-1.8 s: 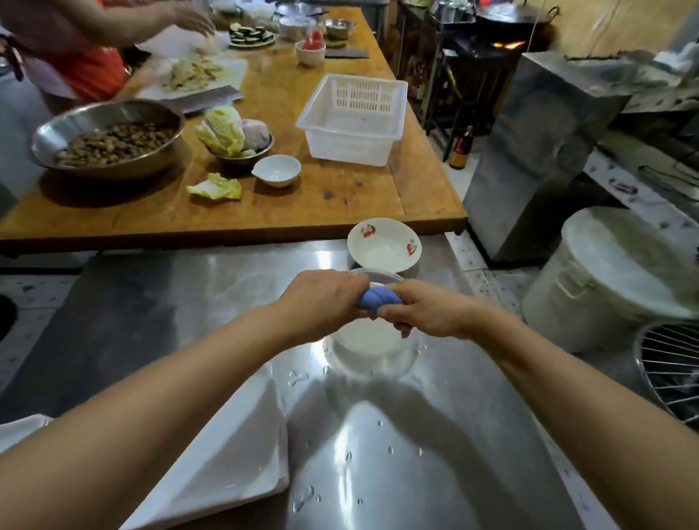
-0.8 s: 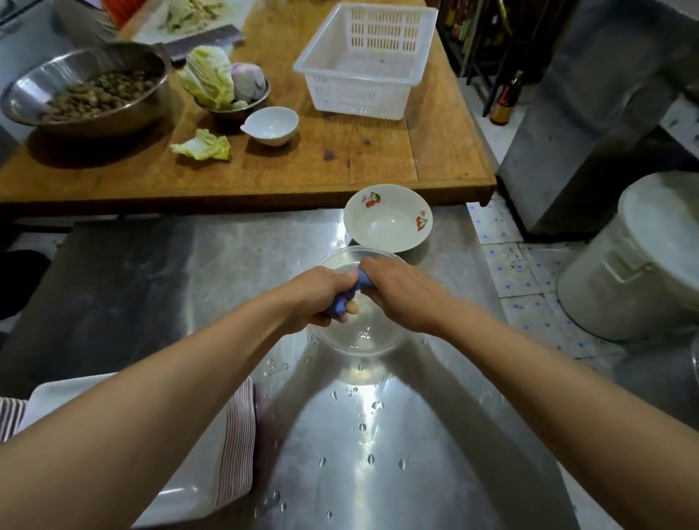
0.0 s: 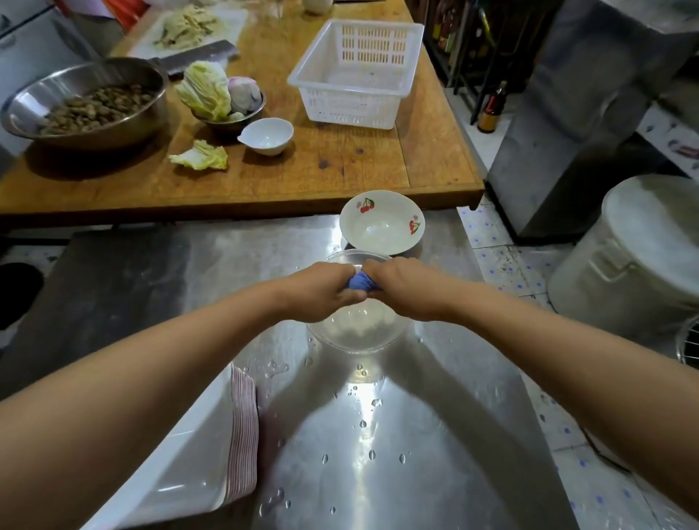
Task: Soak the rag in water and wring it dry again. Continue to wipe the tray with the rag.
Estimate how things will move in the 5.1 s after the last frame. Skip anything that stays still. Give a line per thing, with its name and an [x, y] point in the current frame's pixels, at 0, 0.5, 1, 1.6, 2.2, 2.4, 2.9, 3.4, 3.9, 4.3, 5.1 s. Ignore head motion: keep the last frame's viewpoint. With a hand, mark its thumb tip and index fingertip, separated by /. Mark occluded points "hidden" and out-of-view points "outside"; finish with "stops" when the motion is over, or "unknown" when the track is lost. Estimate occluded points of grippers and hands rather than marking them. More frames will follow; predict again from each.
blue rag: [362, 282] [355, 275] [350, 271] [347, 276] [356, 277] [366, 284] [394, 272] [307, 382] outside outside [168, 456]
left hand: [364, 289]/[351, 295] [355, 256]/[356, 286] [352, 259]/[350, 282] [347, 262]/[345, 287] [342, 287]/[345, 287] [355, 303]/[362, 286] [363, 286]/[369, 274] [290, 349]/[310, 342] outside outside [7, 514]/[28, 452]
right hand: [362, 286]/[367, 282] [370, 276]/[372, 265] [363, 269]/[364, 255] [363, 269]/[362, 259] [372, 283]/[362, 250] [371, 290]/[366, 269] [410, 269]/[411, 258] [267, 425]/[289, 376] outside outside [182, 512]/[169, 511]

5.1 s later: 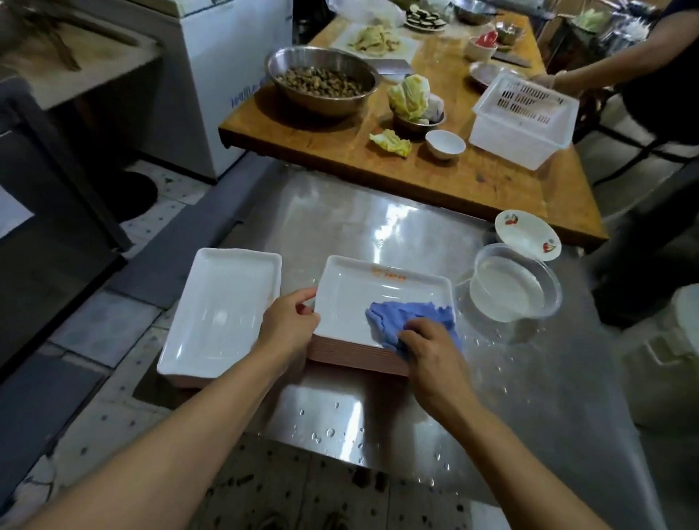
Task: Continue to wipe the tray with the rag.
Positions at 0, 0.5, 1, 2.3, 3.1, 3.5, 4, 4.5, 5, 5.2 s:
blue rag: [406, 322] [347, 279] [422, 290] [445, 343] [519, 362] [574, 291] [432, 195] [511, 198] [546, 298] [582, 309]
white rectangular tray with red underside: [382, 304] [382, 304] [382, 304] [382, 304] [403, 303] [424, 287] [403, 318] [429, 296] [464, 274] [483, 287]
left hand: [311, 317]/[323, 287] [315, 311]/[321, 303] [313, 315]/[320, 301] [336, 311]/[332, 283] [411, 326]/[411, 321] [394, 254]/[406, 262] [368, 259]/[379, 266] [383, 233]/[396, 235] [398, 235]/[415, 236] [430, 231]/[401, 199]
right hand: [408, 360]/[401, 356] [329, 300]/[332, 294] [430, 312]/[432, 292] [464, 362]/[456, 351] [527, 359]/[525, 353] [592, 287]/[601, 272] [425, 207]/[415, 152] [522, 201]/[541, 146] [516, 315]/[575, 262] [548, 338]/[606, 275]

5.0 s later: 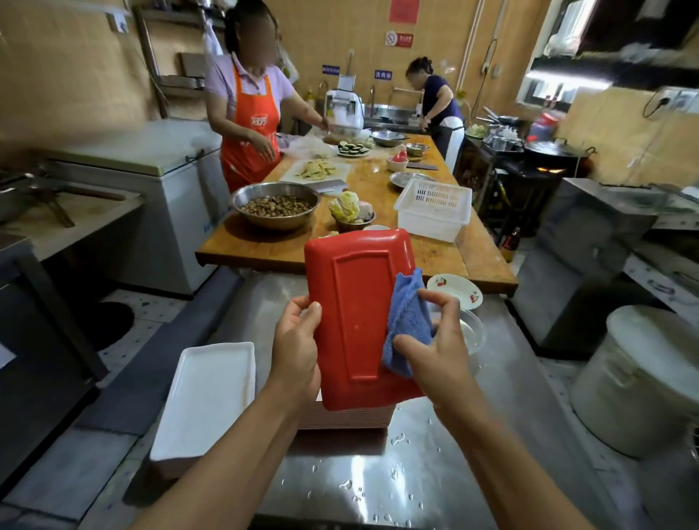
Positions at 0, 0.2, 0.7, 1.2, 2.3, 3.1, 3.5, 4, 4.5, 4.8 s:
blue rag: [406, 320] [428, 323] [402, 296] [418, 282] [336, 306] [332, 339] [308, 358] [329, 366] [357, 357] [389, 354]
white rectangular tray with red underside: [365, 318] [379, 324] [385, 343] [363, 319] [350, 322] [215, 338] [185, 397] [204, 404] [207, 388] [207, 388]
left hand: [318, 301]/[326, 299] [333, 294]/[317, 280] [379, 323]/[379, 278] [332, 306]/[332, 274] [302, 307]/[312, 297] [168, 331]/[172, 311] [185, 441]/[206, 414] [185, 492]/[211, 450] [262, 395]/[252, 391] [289, 374]/[284, 378]
right hand: [396, 336]/[412, 296] [420, 346]/[429, 300] [405, 315]/[388, 268] [428, 301]/[414, 269] [312, 336]/[309, 296] [340, 315]/[329, 310] [314, 336]/[301, 330] [333, 348]/[321, 339] [364, 341]/[354, 332] [396, 339]/[386, 328]

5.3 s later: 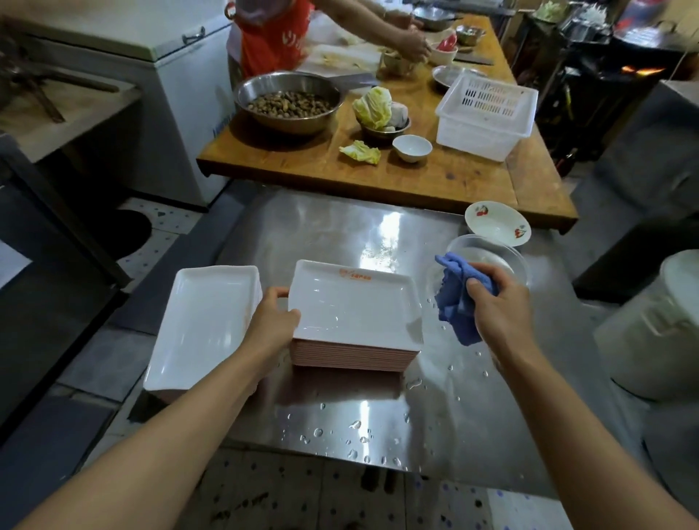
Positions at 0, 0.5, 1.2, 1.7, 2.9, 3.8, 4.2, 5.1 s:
blue rag: [459, 297] [540, 289] [572, 292] [567, 292] [400, 249] [368, 266] [431, 278] [455, 301]
white rectangular tray with red underside: [355, 305] [468, 223] [577, 198] [547, 217] [372, 273] [404, 269] [411, 263] [383, 284]
left hand: [294, 311]/[297, 291] [383, 246]/[387, 216] [469, 218]/[480, 179] [441, 232]/[441, 198] [316, 278]/[315, 252] [325, 253]/[341, 237] [321, 254]/[324, 234] [392, 304]/[393, 301]
right hand: [471, 275]/[460, 264] [557, 268]/[554, 254] [590, 279]/[586, 262] [581, 277]/[575, 263] [394, 270]/[393, 228] [339, 285]/[328, 252] [415, 316]/[401, 291] [446, 311]/[452, 301]

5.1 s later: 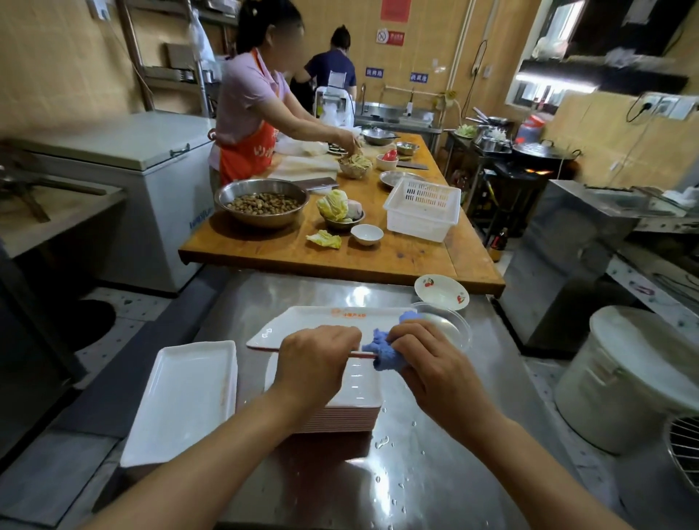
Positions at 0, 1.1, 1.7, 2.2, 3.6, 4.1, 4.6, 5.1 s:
blue rag: [390, 344] [427, 312] [344, 256] [368, 262] [394, 300] [386, 307] [313, 314] [313, 306]
white rectangular tray with red underside: [333, 328] [330, 309] [340, 335] [344, 323] [329, 321] [331, 303] [321, 316] [247, 337]
left hand: [350, 357]/[350, 353] [333, 315]/[333, 302] [348, 304]/[341, 265] [334, 302]/[328, 274] [294, 307]/[298, 278] [292, 290]/[291, 286] [270, 298]/[287, 300] [192, 325]/[201, 319]
right hand: [383, 351]/[389, 345] [437, 305]/[424, 282] [329, 255]/[321, 216] [366, 268]/[380, 223] [395, 303]/[386, 262] [375, 337]/[379, 290] [272, 336]/[278, 288] [313, 307]/[314, 286]

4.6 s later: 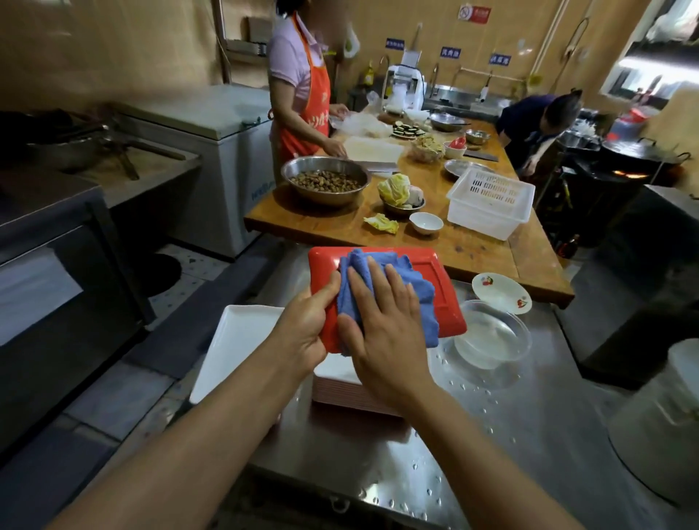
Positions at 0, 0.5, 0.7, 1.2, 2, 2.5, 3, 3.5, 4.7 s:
blue rag: [382, 293] [377, 286] [380, 331] [359, 348] [373, 359] [388, 348] [390, 336] [365, 331] [396, 368]
white rectangular tray with red underside: [386, 297] [312, 306] [284, 303] [243, 343] [245, 356] [244, 350] stops
left hand: [340, 272]/[355, 276] [267, 287]/[275, 282] [232, 288]/[238, 279] [236, 388]/[249, 372] [233, 445]/[242, 400] [308, 358]/[301, 342] [319, 352]/[324, 329] [321, 354]/[324, 331] [322, 348]/[329, 330]
right hand: [341, 308]/[350, 263] [378, 287]/[380, 267] [389, 302]/[376, 300] [365, 317]/[353, 321] [380, 331]/[368, 328] [393, 324]/[378, 325] [395, 357]/[391, 335] [368, 335]/[369, 326] [402, 387]/[399, 384]

